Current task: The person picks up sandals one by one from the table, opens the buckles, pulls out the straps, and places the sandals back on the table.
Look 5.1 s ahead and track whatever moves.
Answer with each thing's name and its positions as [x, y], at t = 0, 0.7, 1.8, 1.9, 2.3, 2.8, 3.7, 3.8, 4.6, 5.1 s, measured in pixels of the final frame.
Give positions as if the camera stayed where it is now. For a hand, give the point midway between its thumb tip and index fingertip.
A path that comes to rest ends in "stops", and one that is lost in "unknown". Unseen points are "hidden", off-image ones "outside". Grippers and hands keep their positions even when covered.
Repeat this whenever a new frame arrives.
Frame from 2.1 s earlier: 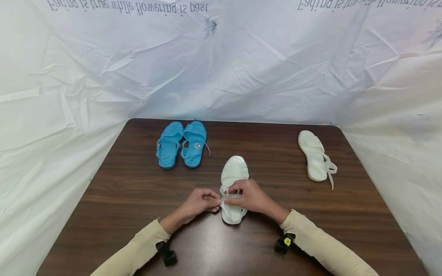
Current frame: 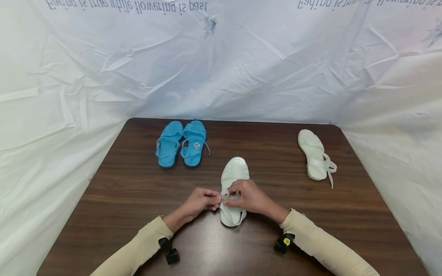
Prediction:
left hand: [223, 201] [222, 200] [230, 192] [231, 192] [231, 191] [231, 184] [213, 191] [216, 190] [234, 199] [232, 201]
right hand: [227, 204] [226, 203] [228, 204] [229, 204] [230, 204] [230, 204] [231, 199] stops

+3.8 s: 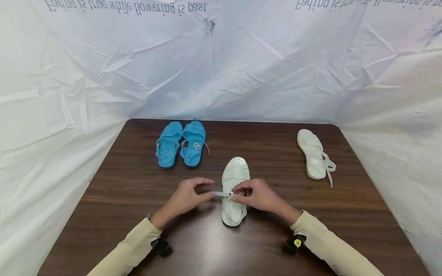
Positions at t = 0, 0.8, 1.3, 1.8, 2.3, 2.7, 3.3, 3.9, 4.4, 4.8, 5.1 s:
left hand: [216, 190] [233, 199] [232, 201] stops
right hand: [233, 198] [235, 199] [234, 200] [237, 201] [242, 196] [230, 196] [234, 201] [244, 195] [229, 191] [230, 200] [230, 202]

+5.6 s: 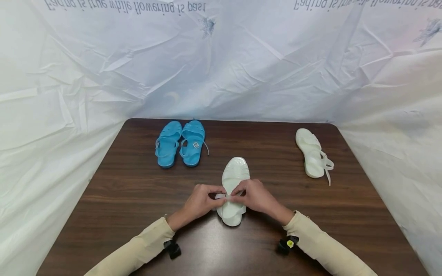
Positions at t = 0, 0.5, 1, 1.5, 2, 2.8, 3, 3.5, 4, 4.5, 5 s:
white sandal: [234, 191] [234, 191] [234, 191] [234, 192] [234, 191] [234, 191] [234, 191] [235, 190] [248, 171] [267, 156] [281, 150]
left hand: [228, 199] [228, 198] [228, 196] [228, 196] [227, 195] [228, 198] [230, 199] [230, 195] [243, 178] [262, 162] [277, 154]
right hand: [231, 201] [242, 197] [247, 188] [227, 180] [236, 175] [240, 202] [240, 203] [242, 201] [258, 181] [279, 163] [308, 150]

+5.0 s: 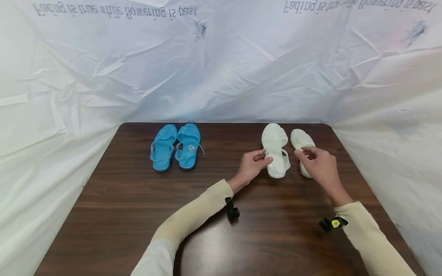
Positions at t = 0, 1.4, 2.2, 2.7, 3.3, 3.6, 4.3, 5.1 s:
white sandal: [275, 150] [282, 151] stops
white sandal: [305, 151] [307, 153] [306, 152] [309, 151] [311, 139] [298, 138] [260, 146] [235, 170]
left hand: [271, 155] [281, 152] [285, 156] [283, 152] [289, 141] [292, 138] [264, 152] [235, 180]
right hand: [302, 150] [322, 154] [320, 155] [328, 151] [333, 136] [319, 134] [277, 147] [247, 177]

